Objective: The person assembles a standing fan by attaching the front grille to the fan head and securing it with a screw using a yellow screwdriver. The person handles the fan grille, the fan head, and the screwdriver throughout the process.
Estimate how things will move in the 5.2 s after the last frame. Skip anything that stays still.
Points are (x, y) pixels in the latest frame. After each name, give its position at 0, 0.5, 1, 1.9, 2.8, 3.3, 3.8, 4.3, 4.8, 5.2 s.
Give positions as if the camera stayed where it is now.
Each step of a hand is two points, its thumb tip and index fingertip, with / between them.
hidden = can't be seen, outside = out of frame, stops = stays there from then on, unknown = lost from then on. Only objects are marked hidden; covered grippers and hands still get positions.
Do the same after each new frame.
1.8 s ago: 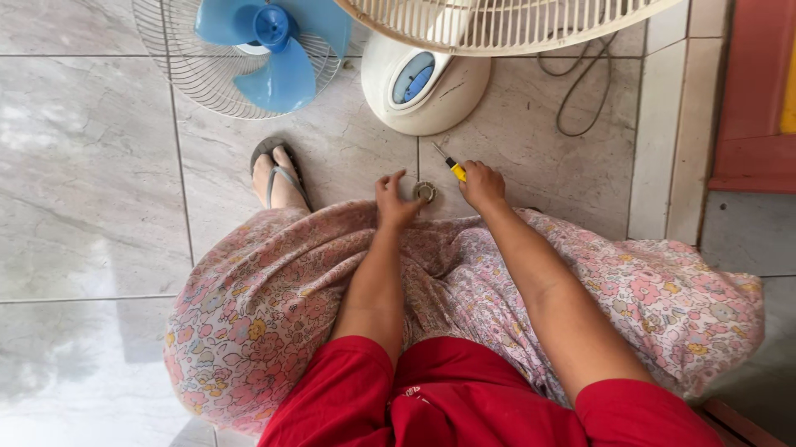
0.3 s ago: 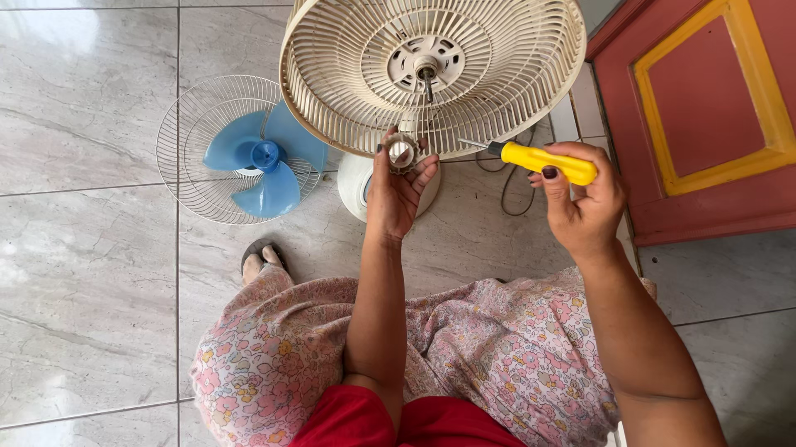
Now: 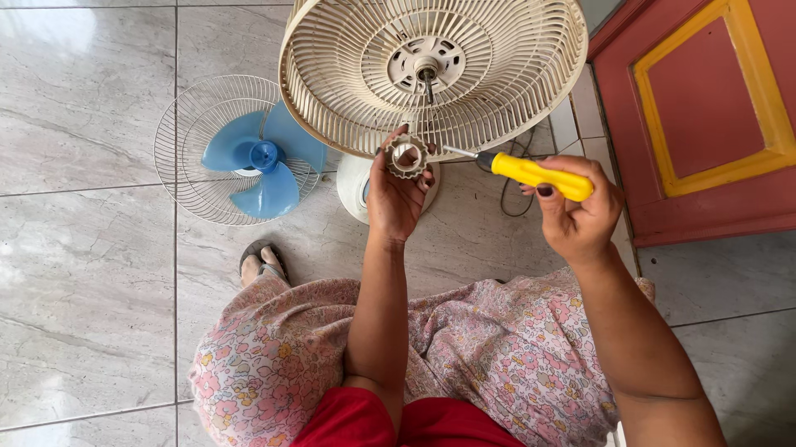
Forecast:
yellow screwdriver: (520, 170) (503, 182) (493, 194) (495, 192) (502, 191) (507, 199) (494, 202) (501, 197) (498, 196) (521, 191)
cream ribbed plastic lock nut: (405, 156) (423, 164) (426, 162) (440, 164) (444, 158) (435, 155) (435, 153) (421, 152) stops
left hand: (379, 150)/(404, 124) (399, 155)/(428, 136) (401, 154)/(428, 133) (418, 157)/(430, 130) (427, 158)/(444, 131) (411, 150)/(428, 121) (414, 153)/(429, 126) (394, 148)/(416, 124) (401, 148)/(425, 126) (397, 148)/(425, 128)
right hand: (542, 183)/(549, 160) (521, 206)/(532, 178) (496, 217)/(511, 192) (501, 214)/(516, 192) (513, 218)/(529, 192) (520, 216)/(535, 194) (503, 221)/(517, 199) (513, 215)/(530, 194) (505, 214)/(523, 193) (541, 203)/(552, 184)

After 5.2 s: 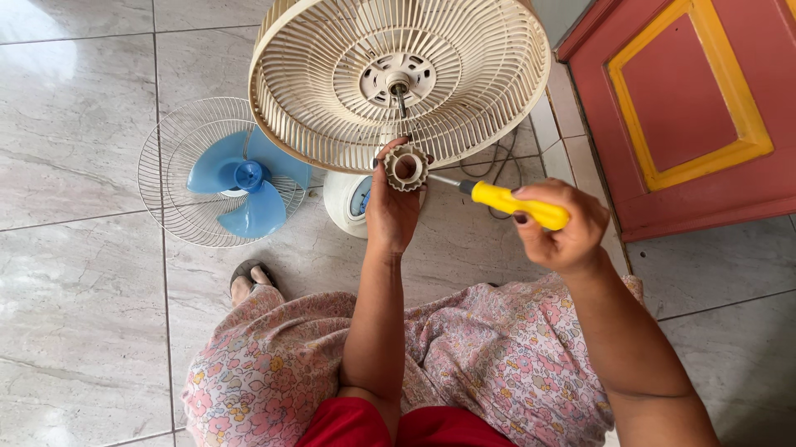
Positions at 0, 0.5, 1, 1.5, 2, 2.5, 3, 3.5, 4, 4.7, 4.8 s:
yellow screwdriver: (496, 197) (487, 200) (501, 193) (492, 198) (494, 201) (487, 202) (487, 207) (485, 212) (493, 218) stops
cream ribbed plastic lock nut: (405, 168) (416, 170) (424, 170) (429, 172) (427, 172) (421, 176) (418, 185) (422, 189) stops
left hand: (377, 162)/(403, 141) (386, 164)/(412, 143) (405, 167)/(416, 140) (414, 171)/(418, 139) (410, 170)/(423, 146) (392, 164)/(425, 158) (393, 164)/(441, 165) (397, 167)/(444, 169) (402, 173)/(443, 174) stops
right hand: (516, 209)/(526, 190) (505, 209)/(514, 190) (514, 212)/(528, 190) (505, 217)/(518, 194) (501, 217)/(517, 196) (496, 225)/(511, 201) (506, 227)/(517, 203) (505, 227)/(515, 205) (515, 226)/(522, 208) (505, 231)/(513, 211) (506, 231)/(514, 210)

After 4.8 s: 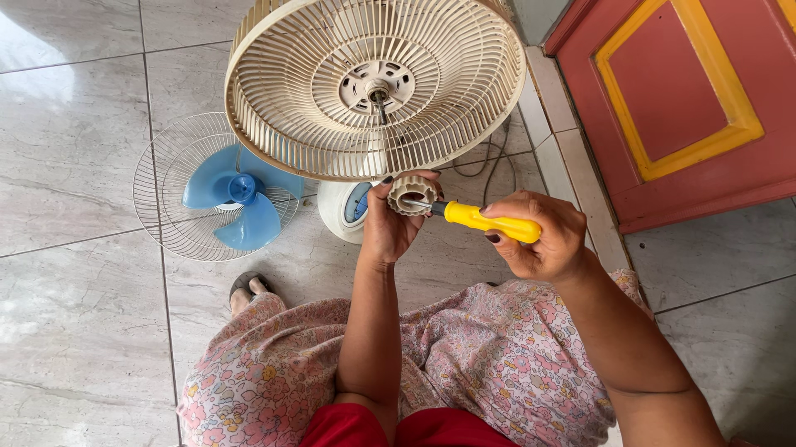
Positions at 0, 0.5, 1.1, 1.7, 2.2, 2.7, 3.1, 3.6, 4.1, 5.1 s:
yellow screwdriver: (471, 216) (469, 218) (470, 207) (472, 215) (488, 203) (482, 208) (473, 208) (487, 207) (480, 210) (477, 96)
cream ribbed plastic lock nut: (412, 196) (409, 195) (407, 189) (403, 188) (414, 183) (414, 181) (410, 181) (413, 181) (420, 180) hidden
left hand: (386, 177)/(432, 176) (384, 177)/(428, 174) (381, 171)/(425, 166) (377, 171)/(422, 168) (400, 182)/(416, 154) (406, 184)/(410, 155) (386, 173)/(414, 166) (388, 170)/(416, 169) (401, 176)/(416, 160) (334, 95)/(337, 96)
right hand: (489, 229)/(497, 207) (486, 230)/(495, 208) (486, 225)/(497, 202) (490, 222)/(496, 204) (508, 212)/(517, 196) (491, 220)/(504, 201) (481, 228)/(492, 208) (501, 226)/(513, 205) (488, 232)/(503, 209) (506, 101)/(502, 85)

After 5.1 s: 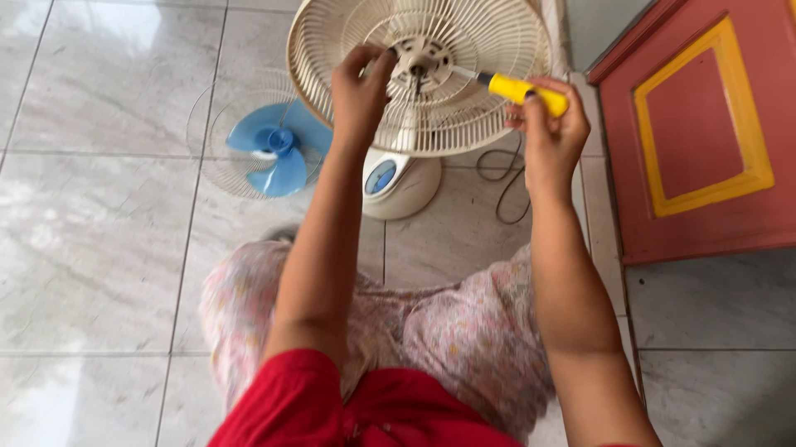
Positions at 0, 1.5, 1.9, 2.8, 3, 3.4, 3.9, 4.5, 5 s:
yellow screwdriver: (507, 87) (442, 113) (438, 102) (433, 92) stops
left hand: (386, 60)/(389, 64) (412, 110)/(409, 63) (411, 107)/(408, 64) (416, 107)/(410, 63) (416, 107)/(409, 64) (414, 108)/(409, 65) (416, 104)/(408, 66) (414, 106)/(408, 68) (385, 76)/(374, 32)
right hand: (531, 96)/(532, 82) (455, 134)/(442, 122) (449, 119)/(439, 109) (441, 113)/(436, 104) (438, 112)/(436, 105) (450, 113)/(439, 116) (445, 111)/(432, 113) (443, 110)/(437, 113) (438, 109)/(434, 110)

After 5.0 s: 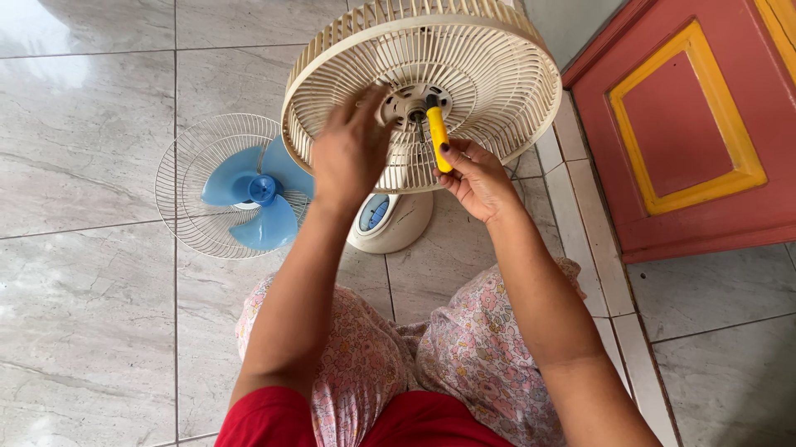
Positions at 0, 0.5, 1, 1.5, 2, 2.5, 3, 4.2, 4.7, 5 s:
yellow screwdriver: (438, 130) (451, 162) (438, 157) (427, 144) (418, 143) (418, 131) stops
left hand: (396, 125)/(382, 85) (316, 112)/(279, 69) (298, 105)/(287, 78) stops
right hand: (447, 146)/(441, 146) (471, 182)/(448, 177) (457, 177)/(437, 170) (447, 176)/(438, 155) (431, 175)/(417, 161) (435, 158)/(424, 155) (429, 157)/(418, 154) (421, 154)/(413, 152) stops

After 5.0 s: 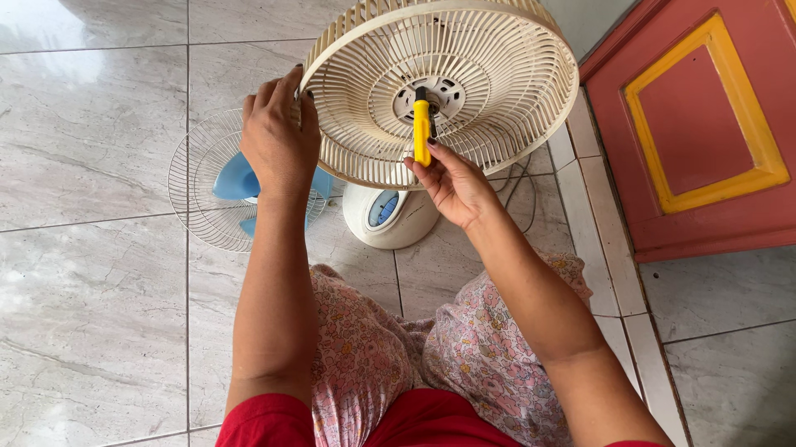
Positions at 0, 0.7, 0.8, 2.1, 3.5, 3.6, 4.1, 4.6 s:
yellow screwdriver: (422, 123) (413, 168) (413, 165) (414, 138) (433, 164) (432, 162) (435, 147) (437, 137)
left hand: (301, 96)/(296, 70) (308, 101)/(292, 69) (308, 102)/(292, 70) (308, 103)/(294, 69) (304, 104)/(284, 65) (308, 99)/(279, 55) (386, 131)/(379, 120) (415, 142)/(397, 105)
right hand: (432, 145)/(421, 146) (424, 188)/(411, 191) (423, 186)/(411, 189) (422, 155)/(412, 157) (440, 188)/(426, 188) (439, 185)/(425, 186) (448, 170)/(438, 160) (448, 161)/(441, 151)

